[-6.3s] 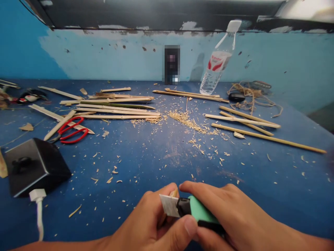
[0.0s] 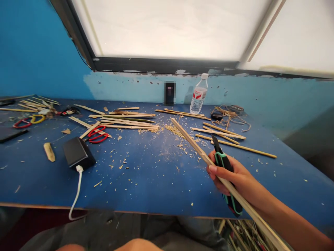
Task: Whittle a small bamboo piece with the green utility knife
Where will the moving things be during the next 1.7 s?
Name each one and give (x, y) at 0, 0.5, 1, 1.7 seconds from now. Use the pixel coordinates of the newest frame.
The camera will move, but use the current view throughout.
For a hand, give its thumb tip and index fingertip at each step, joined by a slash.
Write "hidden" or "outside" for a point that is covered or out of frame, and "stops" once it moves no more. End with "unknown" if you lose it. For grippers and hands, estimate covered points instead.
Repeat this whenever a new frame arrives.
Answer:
green and black utility knife: (225, 171) (203, 209) (235, 231) (194, 176)
bamboo strip with pointed tip: (225, 181) (181, 193) (163, 211) (175, 187)
right hand: (207, 166)/(211, 165) (188, 219)/(185, 207) outside/(214, 204) (190, 182)/(185, 172)

